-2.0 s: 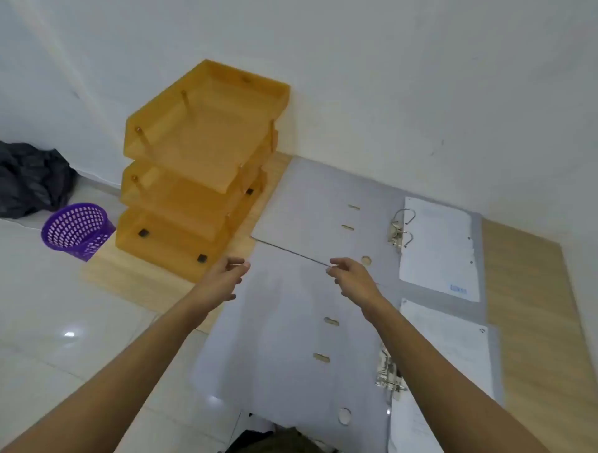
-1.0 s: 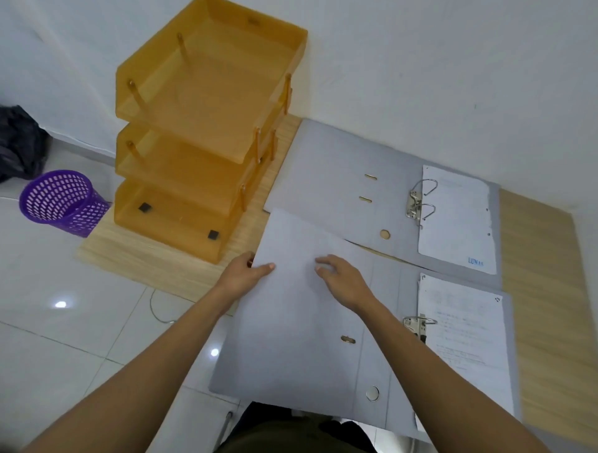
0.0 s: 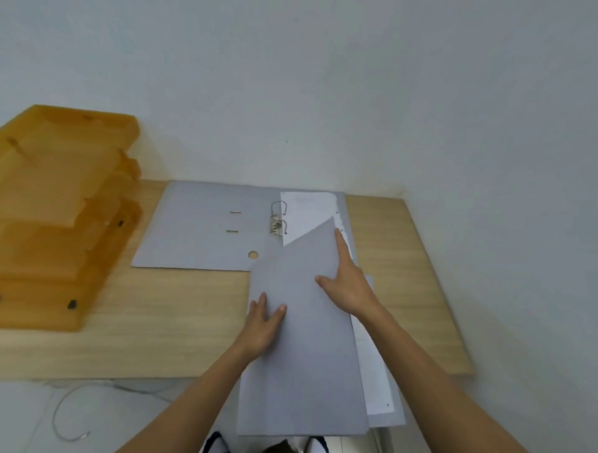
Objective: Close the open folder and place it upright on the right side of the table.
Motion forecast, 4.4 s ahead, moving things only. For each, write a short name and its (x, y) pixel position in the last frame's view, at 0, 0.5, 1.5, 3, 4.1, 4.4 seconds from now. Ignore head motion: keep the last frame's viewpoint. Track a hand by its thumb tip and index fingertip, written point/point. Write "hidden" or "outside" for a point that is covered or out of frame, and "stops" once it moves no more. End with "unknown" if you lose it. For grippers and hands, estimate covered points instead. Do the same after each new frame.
grey lever arch binder: (313, 341) (332, 347) (332, 353) (437, 228) (455, 196) (455, 194)
left hand: (283, 304)/(262, 293) (302, 330)/(280, 331) (294, 305)/(295, 326) (434, 259)/(425, 221) (452, 227)/(437, 192) (447, 229)/(434, 199)
right hand: (319, 276)/(339, 229) (361, 314)/(379, 285) (327, 327)/(338, 307) (445, 244)/(458, 223) (466, 240)/(471, 218) (462, 236)/(471, 217)

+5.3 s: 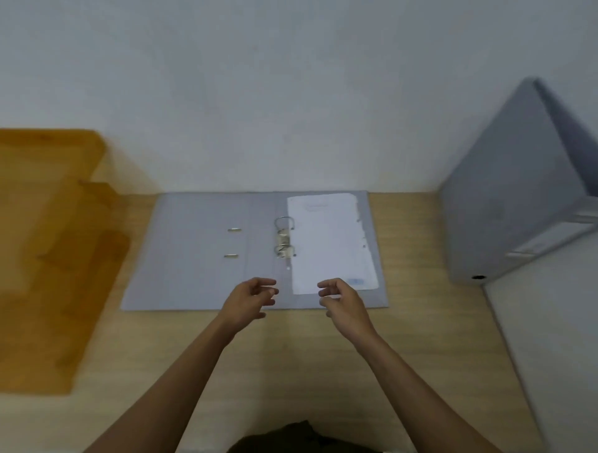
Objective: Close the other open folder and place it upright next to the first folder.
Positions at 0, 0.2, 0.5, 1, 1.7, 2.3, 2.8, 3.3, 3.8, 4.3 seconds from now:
grey lever arch binder: (262, 250) (262, 250) (262, 250) (270, 271) (237, 296) (258, 287) (282, 284) (302, 293) (300, 293) (317, 290)
left hand: (270, 290)/(275, 285) (216, 304)/(221, 298) (178, 303)/(181, 297) (160, 318)/(125, 304) (103, 291)/(102, 281) (190, 242)/(201, 226) (245, 282)/(219, 261) (270, 300)/(237, 289) (269, 300)/(239, 289) (272, 267)/(298, 272)
right hand: (324, 300)/(318, 288) (271, 300)/(264, 290) (221, 283)/(222, 265) (218, 322)/(223, 295) (134, 303)/(149, 280) (169, 241)/(185, 217) (274, 242)/(292, 193) (305, 292)/(318, 254) (284, 300)/(294, 273) (305, 269)/(318, 257)

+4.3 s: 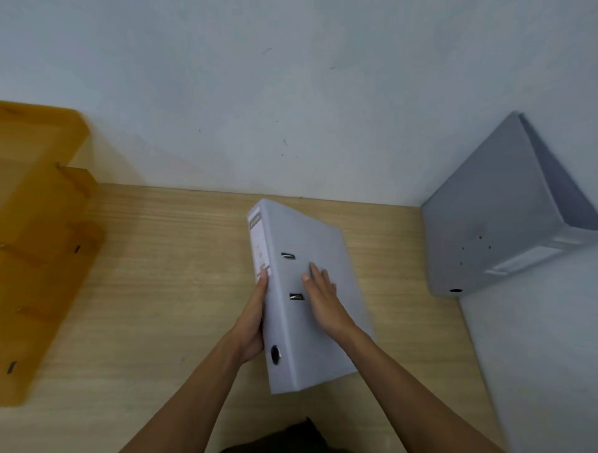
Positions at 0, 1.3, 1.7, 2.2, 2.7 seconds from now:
grey lever arch binder: (306, 294) (455, 244) (463, 227) (460, 215) (466, 216)
left hand: (271, 271)/(295, 277) (465, 305)/(443, 247) (467, 281)/(448, 223) (462, 271)/(445, 219) (467, 265)/(449, 221)
right hand: (303, 274)/(314, 262) (488, 296)/(496, 266) (492, 275)/(504, 267) (491, 262)/(482, 268) (482, 271)/(479, 272)

